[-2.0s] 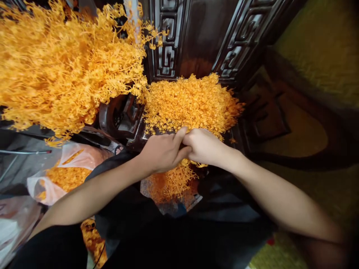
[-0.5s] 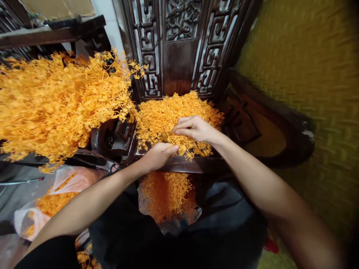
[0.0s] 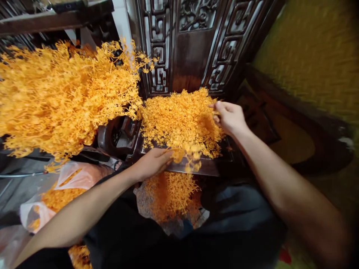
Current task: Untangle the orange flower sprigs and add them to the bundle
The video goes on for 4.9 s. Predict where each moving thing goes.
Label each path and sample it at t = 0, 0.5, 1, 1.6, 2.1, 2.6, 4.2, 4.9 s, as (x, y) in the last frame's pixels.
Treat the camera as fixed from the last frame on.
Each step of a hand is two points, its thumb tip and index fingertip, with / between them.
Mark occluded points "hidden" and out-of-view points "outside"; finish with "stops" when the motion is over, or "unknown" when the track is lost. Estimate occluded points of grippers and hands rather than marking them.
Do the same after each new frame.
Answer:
orange flower sprig: (186, 155) (183, 142) (188, 139) (185, 145) (190, 142) (187, 140) (188, 159) (186, 156)
left hand: (176, 152)/(166, 165) (176, 139)/(168, 150) (180, 137)/(175, 148) (174, 143)/(170, 152) (181, 140)/(174, 150) (176, 142)/(169, 151) (176, 154)/(171, 164) (175, 156)/(170, 164)
right hand: (217, 98)/(212, 105) (175, 126)/(172, 106) (177, 118)/(185, 122) (193, 106)/(191, 106) (180, 120)/(185, 126) (198, 105)/(196, 106) unknown

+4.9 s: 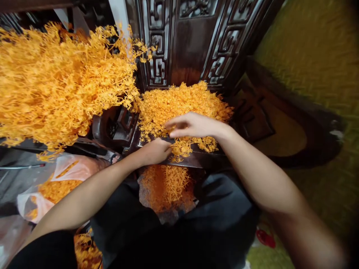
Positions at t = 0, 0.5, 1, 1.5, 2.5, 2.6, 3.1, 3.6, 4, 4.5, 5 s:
orange flower sprig: (181, 148) (179, 147) (171, 134) (183, 134) (168, 138) (171, 137) (184, 137) (173, 128) (177, 124) (181, 133) (168, 125)
left hand: (170, 148)/(165, 156) (169, 150)/(164, 157) (166, 131)/(165, 141) unknown
right hand: (172, 131)/(167, 127) (192, 106)/(189, 102) (172, 128)/(171, 114) (186, 117)/(186, 116) (165, 138)/(161, 131) (170, 135)/(164, 133) (196, 104)/(190, 102) (180, 112)/(179, 104) (177, 106)/(183, 108) (194, 96)/(195, 94) (179, 106)/(181, 89)

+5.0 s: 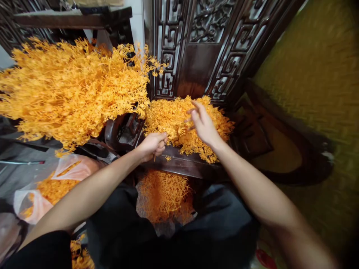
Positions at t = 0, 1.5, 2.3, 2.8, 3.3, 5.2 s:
orange flower sprig: (175, 133) (185, 145) (180, 146) (175, 142) (183, 138) (181, 133)
left hand: (167, 133)/(165, 141) (179, 148)/(175, 155) (175, 147)/(170, 155) (171, 142)/(170, 151) (178, 145)/(172, 153) (176, 134)/(175, 142)
right hand: (187, 116)/(190, 102) (230, 92)/(219, 101) (209, 104)/(208, 108) (179, 137)/(176, 125) (193, 114)/(197, 116) (185, 119)/(190, 121)

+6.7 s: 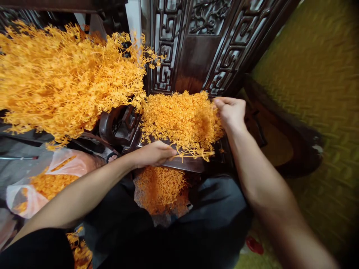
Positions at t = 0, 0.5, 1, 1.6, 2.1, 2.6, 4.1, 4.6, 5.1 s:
orange flower sprig: hidden hidden hidden hidden hidden hidden hidden (181, 17) (203, 109)
left hand: (177, 148)/(168, 157) (171, 154)/(169, 160) (169, 193)/(173, 189) (171, 150)/(171, 150) unknown
right hand: (209, 102)/(208, 106) (195, 112)/(197, 105) (199, 116)/(198, 113) (206, 121)/(202, 118) (198, 125)/(195, 123) (149, 97)/(140, 77) unknown

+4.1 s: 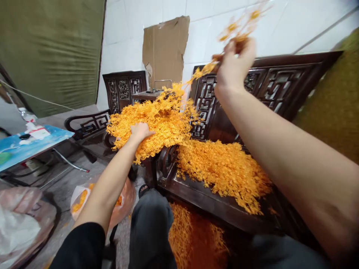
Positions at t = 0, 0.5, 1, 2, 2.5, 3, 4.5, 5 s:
orange flower sprig: (210, 67) (228, 114) (244, 156) (223, 172) (211, 175) (208, 178) (209, 179) (212, 179)
left hand: (157, 131)/(148, 123) (157, 120)/(153, 116) (250, 169)/(236, 161) (228, 163)/(220, 171) (219, 163)/(218, 165) (220, 165)/(220, 169) (220, 165)/(214, 166) (223, 167)/(215, 168)

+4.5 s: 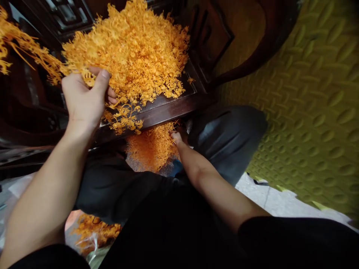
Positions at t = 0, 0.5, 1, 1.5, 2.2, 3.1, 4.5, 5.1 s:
orange flower sprig: (115, 106) (117, 104) (105, 99) (93, 110) (93, 105) (107, 112) (120, 83) (114, 104)
left hand: (104, 69)/(107, 77) (110, 70)/(109, 81) (93, 57)/(99, 71) (89, 72)/(96, 83) (86, 66)/(96, 86) (99, 87)/(91, 84) (132, 95)/(130, 87) (125, 112)/(123, 112)

